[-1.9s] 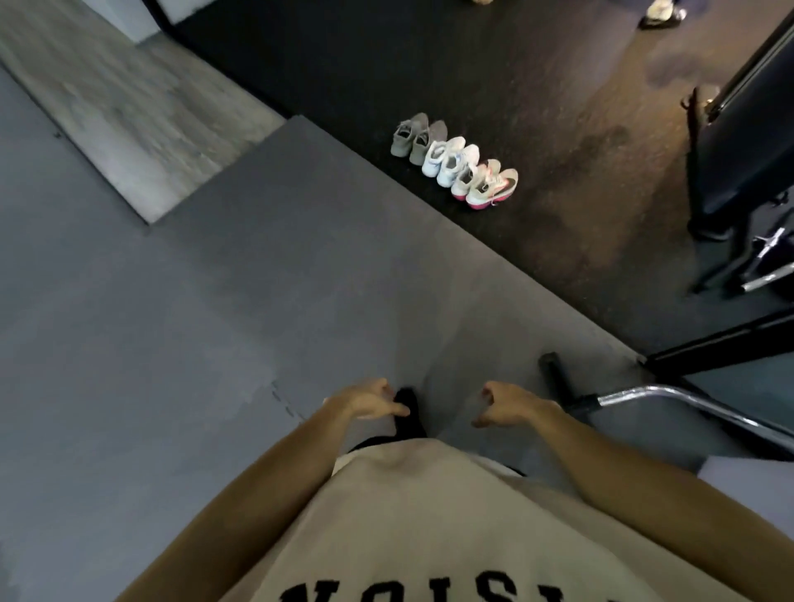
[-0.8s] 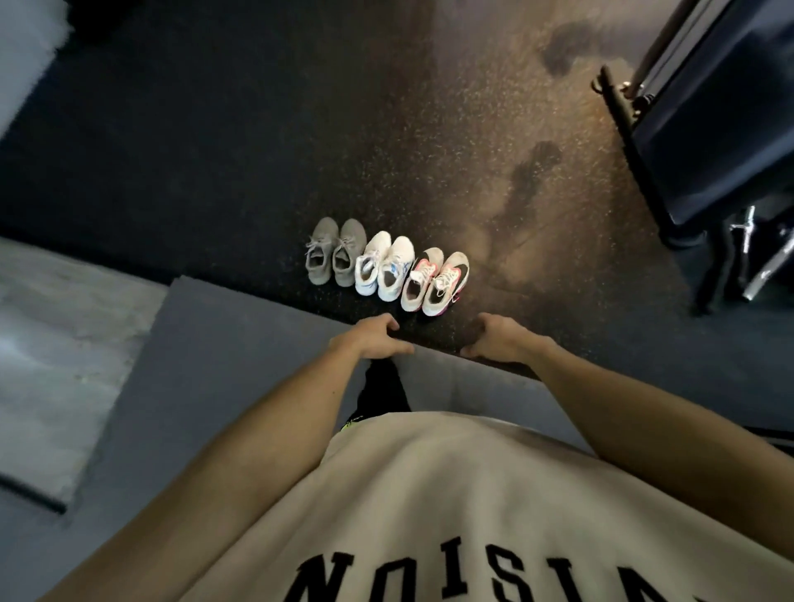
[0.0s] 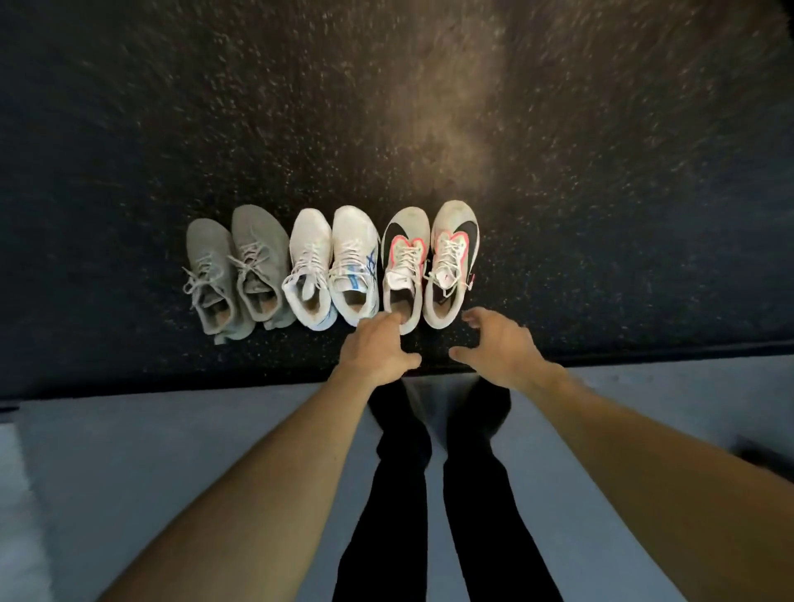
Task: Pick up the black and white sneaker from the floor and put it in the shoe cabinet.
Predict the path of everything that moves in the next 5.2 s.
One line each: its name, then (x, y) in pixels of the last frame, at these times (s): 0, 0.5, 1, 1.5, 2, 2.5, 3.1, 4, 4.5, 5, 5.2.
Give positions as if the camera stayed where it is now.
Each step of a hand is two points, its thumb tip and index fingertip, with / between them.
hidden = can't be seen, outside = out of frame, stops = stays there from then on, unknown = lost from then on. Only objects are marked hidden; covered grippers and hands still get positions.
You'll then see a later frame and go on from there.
black and white sneaker with pink trim: (404, 263) (407, 262) (420, 258) (555, 237) hidden hidden hidden hidden hidden hidden hidden
black and white sneaker with pink trim: (450, 262) (452, 258) (485, 267) outside hidden hidden hidden hidden hidden hidden hidden
left hand: (420, 352)/(404, 312) (408, 330)/(408, 315) (414, 342)/(420, 332) outside/(536, 557) unknown
right hand: (448, 347)/(462, 312) (432, 327)/(434, 311) (464, 348)/(464, 338) outside unknown

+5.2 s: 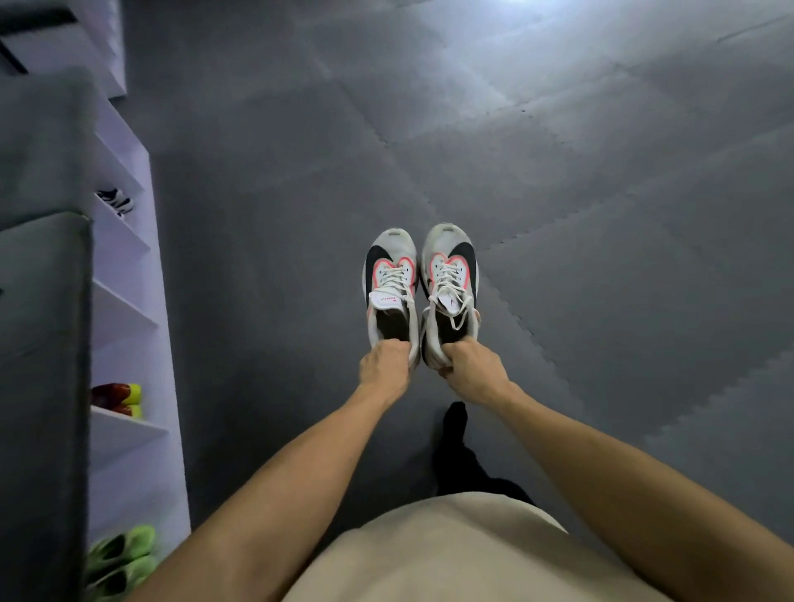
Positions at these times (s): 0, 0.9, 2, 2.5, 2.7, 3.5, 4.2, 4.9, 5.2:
black and white sneaker with pink trim: (391, 292) (185, 235) (127, 386) (150, 442) (148, 460) (114, 498) (104, 501) (126, 495) (126, 495)
black and white sneaker with pink trim: (449, 290) (212, 197) (121, 339) (144, 406) (143, 426) (113, 465) (105, 469) (123, 465) (123, 465)
left hand: (399, 356)/(403, 354) (240, 256)/(241, 255) (195, 358)/(189, 361) (200, 416)/(197, 418) (194, 433)/(191, 438) (153, 478)/(146, 484) (165, 470)/(121, 486) (218, 391)/(211, 416) (198, 362)/(198, 396)
right hand: (444, 361)/(445, 363) (260, 230)/(261, 233) (188, 322)/(188, 327) (195, 390)/(195, 392) (190, 412)/(188, 414) (152, 455)/(147, 460) (159, 457)/(122, 465) (208, 376)/(198, 387) (189, 334)/(184, 344)

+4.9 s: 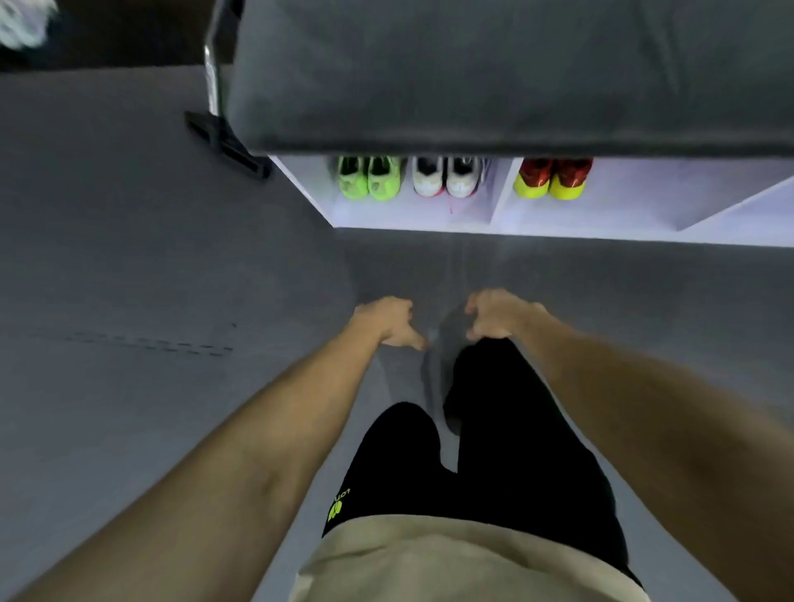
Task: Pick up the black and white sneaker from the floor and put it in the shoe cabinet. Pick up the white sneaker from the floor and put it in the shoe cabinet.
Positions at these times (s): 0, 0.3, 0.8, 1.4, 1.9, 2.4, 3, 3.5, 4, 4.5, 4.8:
left hand: (427, 345)/(408, 316) (403, 393)/(369, 354) (273, 422)/(241, 400) outside outside outside outside outside outside outside outside
right hand: (469, 333)/(470, 306) (493, 386)/(494, 354) (372, 375)/(361, 332) (39, 345)/(61, 308) outside outside outside outside outside outside outside

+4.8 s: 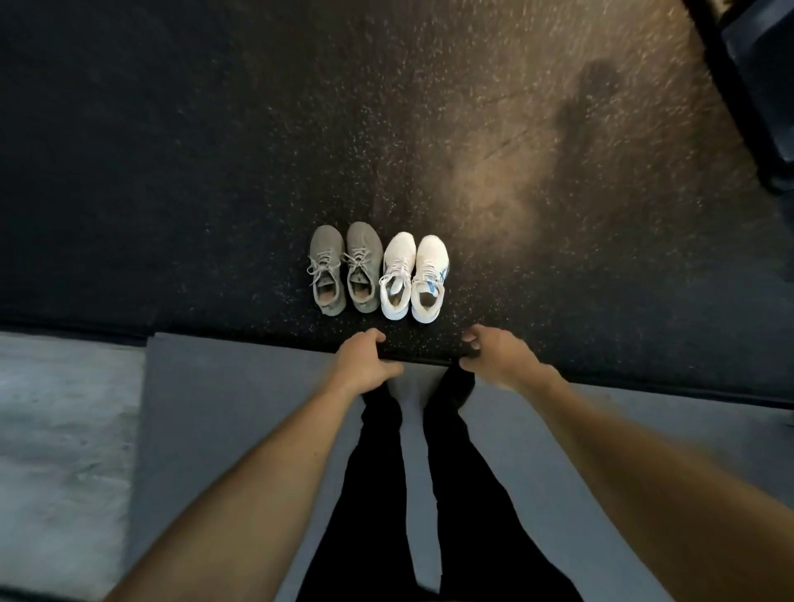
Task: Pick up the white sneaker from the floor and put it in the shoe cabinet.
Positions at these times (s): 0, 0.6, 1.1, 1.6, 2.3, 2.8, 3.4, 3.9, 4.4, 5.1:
white sneaker with blue stripes: (397, 276) (397, 276) (398, 274) (396, 230) (541, 103) outside outside outside outside hidden
white sneaker with blue stripes: (429, 278) (429, 278) (433, 278) (455, 245) (668, 180) outside outside outside outside hidden
left hand: (403, 368)/(383, 338) (401, 316)/(398, 296) (395, 308)/(401, 300) (403, 293)/(406, 281) (520, 284)/(549, 244) (702, 589)/(760, 567) outside outside outside outside
right hand: (459, 360)/(462, 338) (418, 314)/(421, 303) (430, 312)/(426, 304) (445, 311)/(438, 292) (595, 346)/(612, 318) outside outside outside outside outside

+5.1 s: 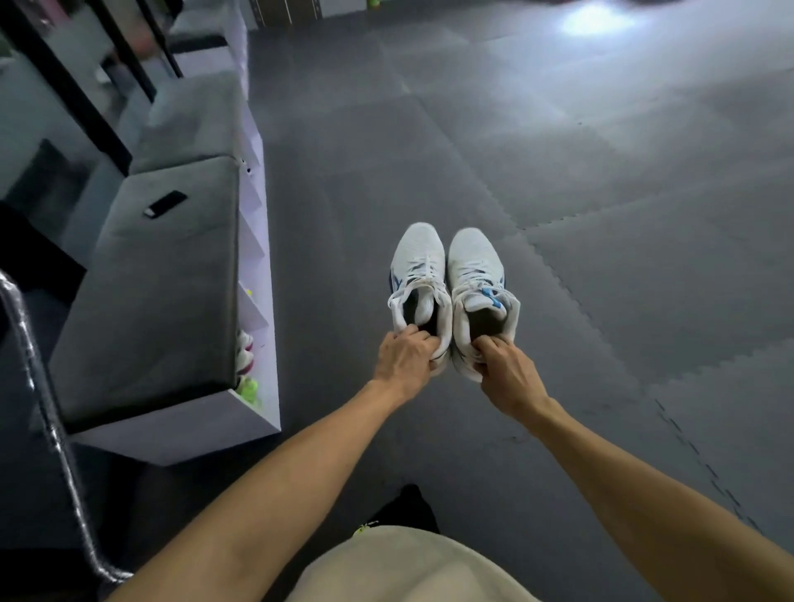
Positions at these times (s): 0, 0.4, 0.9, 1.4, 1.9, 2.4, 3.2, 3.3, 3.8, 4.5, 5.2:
white sneaker with blue stripes: (418, 290) (455, 168) (477, 76) (471, 35) (437, 1) outside (304, 20) (296, 24) (286, 71) (272, 179) (245, 215)
white sneaker with blue stripes: (480, 297) (498, 174) (509, 78) (498, 35) (459, 3) outside (309, 17) (299, 21) (285, 66) (271, 171) (244, 207)
left hand: (431, 345)/(436, 337) (463, 220)/(464, 215) (481, 126)/(479, 123) (475, 77)/(473, 75) (443, 41)/(442, 40) (400, 31)/(396, 31) (322, 51)/(318, 51) (315, 54)/(311, 55) (303, 93)/(300, 96) (286, 192)/(285, 194) (257, 226)/(253, 227)
right hand: (490, 361)/(482, 352) (503, 228)/(499, 221) (511, 130)/(508, 126) (501, 77)/(498, 74) (465, 41)/(461, 39) (414, 28)/(413, 25) (328, 45)/(325, 44) (319, 49)/(316, 48) (305, 88)/(302, 88) (287, 183)/(285, 183) (258, 216)/(254, 219)

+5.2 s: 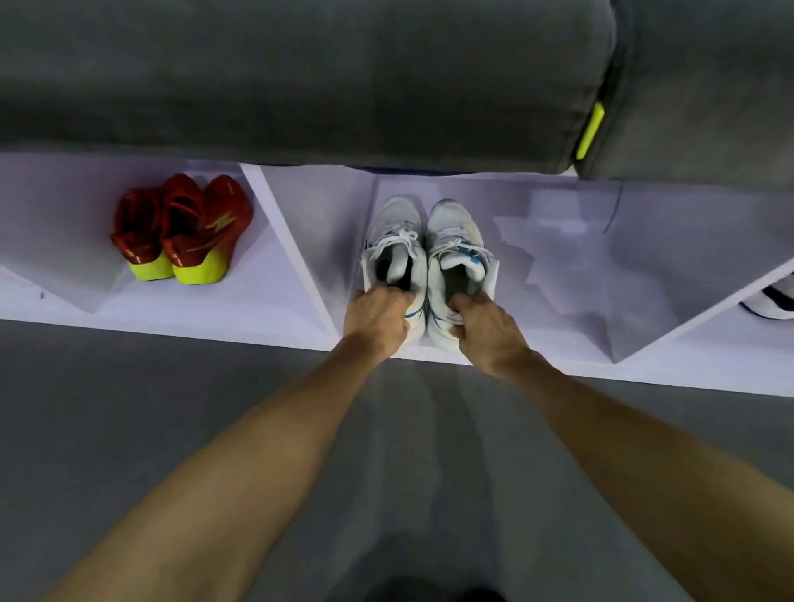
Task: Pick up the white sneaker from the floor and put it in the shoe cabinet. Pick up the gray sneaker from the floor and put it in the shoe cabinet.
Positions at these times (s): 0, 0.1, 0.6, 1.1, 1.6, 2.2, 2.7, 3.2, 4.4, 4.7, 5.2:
white sneaker with blue stripes: (396, 261) (393, 248) (385, 230) (374, 254) (374, 254) (374, 254) (374, 254) hidden hidden hidden hidden
white sneaker with blue stripes: (458, 263) (452, 251) (438, 235) (437, 260) (437, 260) (437, 260) (437, 260) hidden hidden hidden hidden
left hand: (402, 312)/(405, 301) (401, 298)/(405, 284) (388, 273)/(391, 248) (405, 372)/(395, 317) outside/(282, 448) unknown
right hand: (461, 324)/(453, 308) (455, 310)/(449, 296) (435, 284)/(433, 260) (436, 384)/(441, 328) outside/(550, 470) unknown

